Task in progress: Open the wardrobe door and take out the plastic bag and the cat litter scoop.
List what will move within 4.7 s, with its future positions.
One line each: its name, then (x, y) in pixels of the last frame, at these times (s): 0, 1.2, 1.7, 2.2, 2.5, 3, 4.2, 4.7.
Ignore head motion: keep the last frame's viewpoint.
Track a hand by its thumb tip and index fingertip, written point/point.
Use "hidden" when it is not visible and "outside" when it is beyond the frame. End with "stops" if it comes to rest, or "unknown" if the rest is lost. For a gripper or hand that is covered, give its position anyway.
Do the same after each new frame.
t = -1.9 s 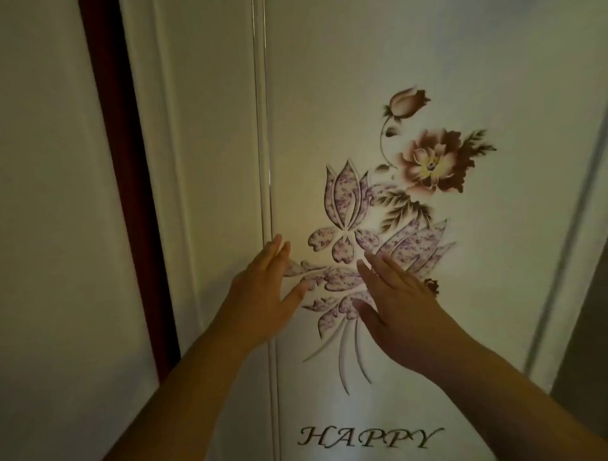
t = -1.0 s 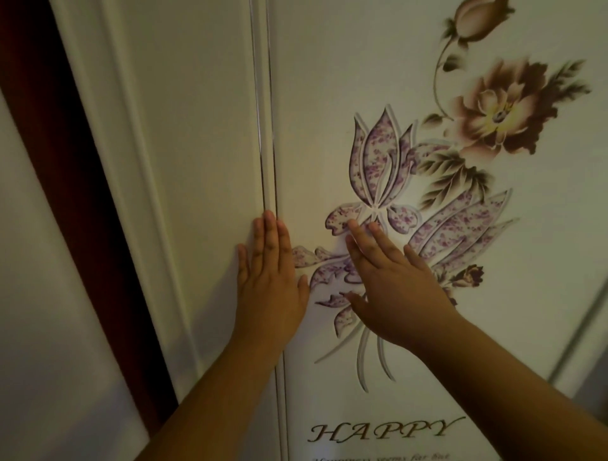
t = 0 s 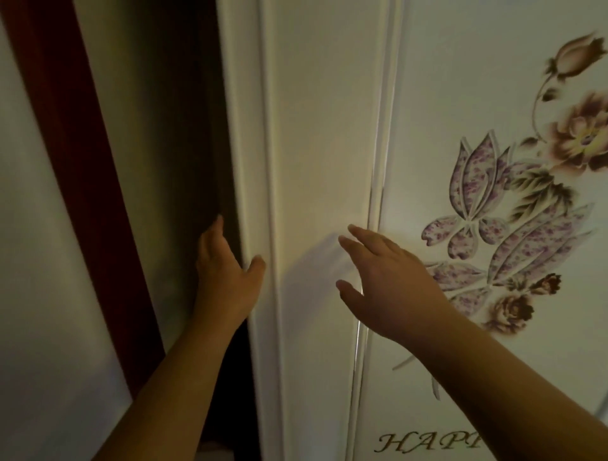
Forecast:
white sliding wardrobe door with floral print: (475, 276) (447, 295) (449, 291) (445, 295) (444, 292) (439, 291) (306, 437) (306, 437)
left hand: (260, 258)/(223, 220) (271, 296)/(266, 280) (263, 294)/(262, 281) (252, 297)/(251, 285) (251, 296)/(252, 286) (247, 298)/(248, 283) (178, 323)/(182, 305) (110, 360)/(117, 343)
right hand: (335, 278)/(339, 229) (256, 293)/(276, 248) (243, 291)/(267, 244) (233, 293)/(258, 246) (232, 293)/(259, 248) (229, 294)/(251, 249) (190, 317)/(202, 284) (168, 349)/(185, 331)

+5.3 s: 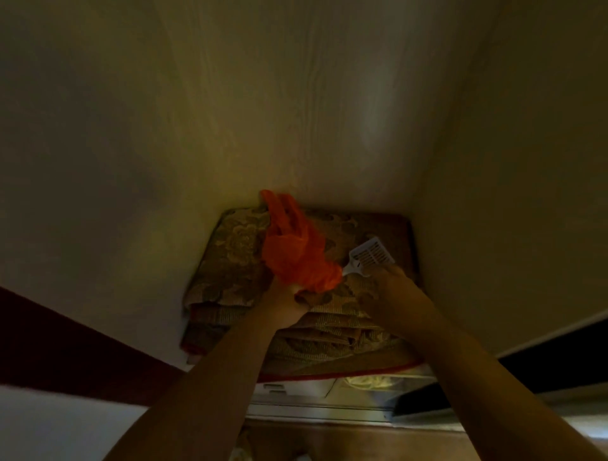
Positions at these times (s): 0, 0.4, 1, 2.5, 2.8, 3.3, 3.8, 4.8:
red plastic bag: (296, 252) (297, 253) (357, 238) (373, 291) (364, 307) (357, 322) (327, 341) (277, 291)
left hand: (312, 303)/(312, 279) (318, 305)/(304, 277) (331, 244)/(331, 220) (361, 250)/(350, 240) (340, 252)/(343, 208) (369, 275)/(359, 242) (329, 304)/(323, 266) (275, 267)/(268, 259)
right hand: (359, 292)/(364, 271) (360, 293)/(364, 265) (378, 220)/(382, 196) (381, 268)/(388, 233) (359, 277)/(361, 236) (370, 266)/(353, 264) (329, 299)/(324, 294) (318, 292)/(323, 287)

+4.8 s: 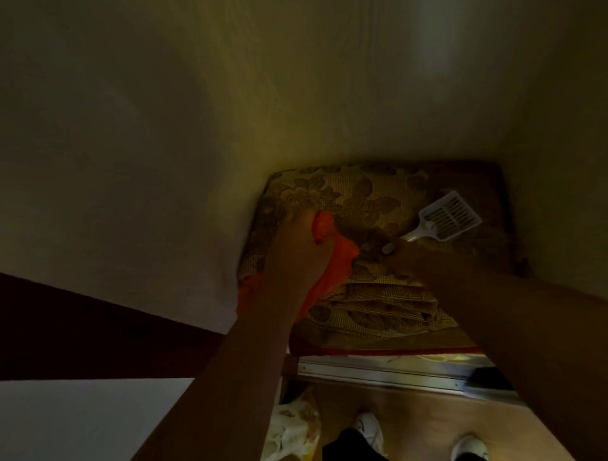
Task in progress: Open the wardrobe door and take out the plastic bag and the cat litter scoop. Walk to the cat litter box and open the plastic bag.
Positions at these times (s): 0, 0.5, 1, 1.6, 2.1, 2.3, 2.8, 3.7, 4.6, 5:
red plastic bag: (333, 259) (357, 257) (387, 245) (579, 324) hidden hidden hidden hidden hidden hidden
grey slotted cat litter scoop: (437, 223) (483, 219) (569, 210) hidden hidden hidden hidden hidden hidden hidden
left hand: (328, 230)/(319, 220) (353, 223)/(344, 223) (385, 207)/(376, 190) outside unknown

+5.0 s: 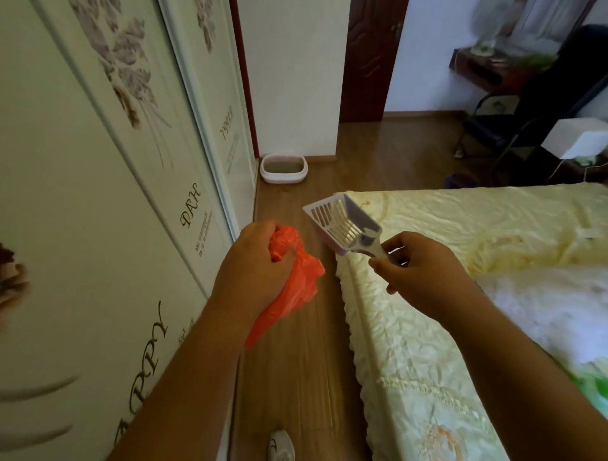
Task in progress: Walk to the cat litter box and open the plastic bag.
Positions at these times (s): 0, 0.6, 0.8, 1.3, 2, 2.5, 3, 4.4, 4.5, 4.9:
red plastic bag: (296, 273) (267, 195) (272, 179) (303, 124) (284, 100) (272, 81) (279, 69) (277, 60) (278, 62) (275, 70)
grey slotted cat litter scoop: (351, 231) (310, 173) (312, 156) (332, 101) (312, 84) (299, 70) (301, 64) (292, 59) (292, 60) (289, 68)
left hand: (294, 238)/(286, 230) (264, 168)/(260, 163) (271, 153)/(266, 148) (301, 102)/(297, 99) (282, 84)/(279, 82) (271, 66)/(268, 65) (277, 56)/(274, 56) (277, 51)/(274, 50) (277, 53)/(275, 52) (274, 62)/(271, 62)
right hand: (371, 255)/(379, 247) (321, 189)/(331, 186) (323, 170)/(331, 167) (341, 113)/(346, 111) (318, 94)/(323, 91) (303, 80)/(307, 76) (307, 70)/(310, 70) (296, 61)/(299, 64) (295, 61)/(298, 65) (294, 70)/(296, 71)

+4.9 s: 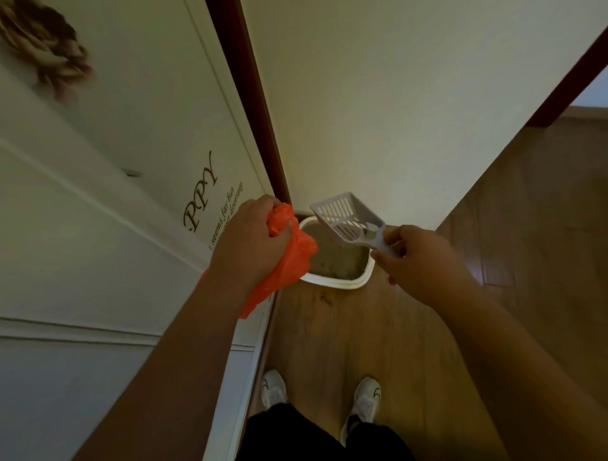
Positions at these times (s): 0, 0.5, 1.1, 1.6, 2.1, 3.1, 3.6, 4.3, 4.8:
red plastic bag: (292, 256) (284, 254) (314, 291) (324, 295) (327, 283) (338, 283) (343, 281) (343, 280) (331, 279)
grey slotted cat litter scoop: (355, 225) (344, 239) (350, 274) (353, 279) (353, 266) (344, 263) (352, 259) (362, 254) (365, 256)
left hand: (291, 220)/(285, 208) (286, 230)/(284, 221) (314, 278)/(311, 270) (327, 284)/(327, 280) (330, 272)/(329, 264) (345, 286)/(340, 267) (350, 287)/(347, 270) (338, 276)/(339, 269) (327, 270)/(328, 263)
right hand: (374, 250)/(381, 239) (350, 261)/(360, 251) (354, 291)/(359, 285) (357, 293)/(362, 287) (357, 276)/(362, 270) (349, 273)/(347, 274) (346, 275)/(350, 272) (356, 272)/(359, 270) (365, 273)/(367, 273)

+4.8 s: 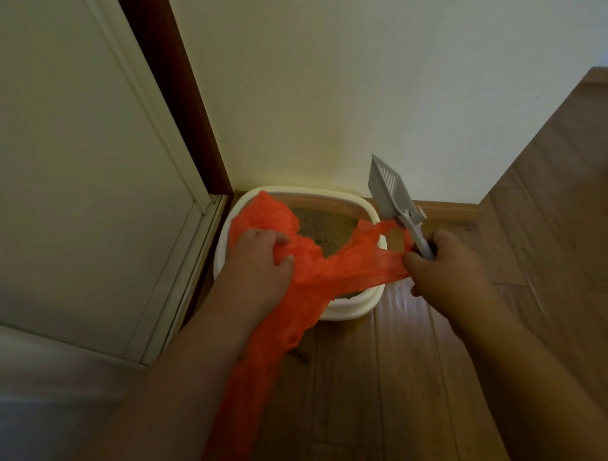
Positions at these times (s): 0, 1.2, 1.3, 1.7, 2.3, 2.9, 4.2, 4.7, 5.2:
red plastic bag: (304, 280) (347, 306) (350, 311) (349, 318) (313, 325) (320, 323) (312, 331) (336, 338) (319, 327)
grey slotted cat litter scoop: (399, 202) (392, 190) (389, 194) (386, 202) (351, 208) (369, 197) (350, 284) (346, 264) (350, 272)
left hand: (291, 252)/(291, 235) (333, 336)/(322, 289) (323, 320)/(323, 302) (326, 270)/(331, 272) (323, 261)/(312, 246) (293, 283)/(325, 294) (220, 364)/(253, 300) (277, 324)/(291, 311) (288, 299)/(300, 280)
right hand: (402, 255)/(408, 252) (374, 254)/(376, 249) (375, 256)/(377, 252) (377, 264)/(385, 256) (347, 281)/(356, 268) (375, 278)/(368, 257) (378, 317)/(375, 315) (373, 287)/(378, 297) (365, 314)/(352, 305)

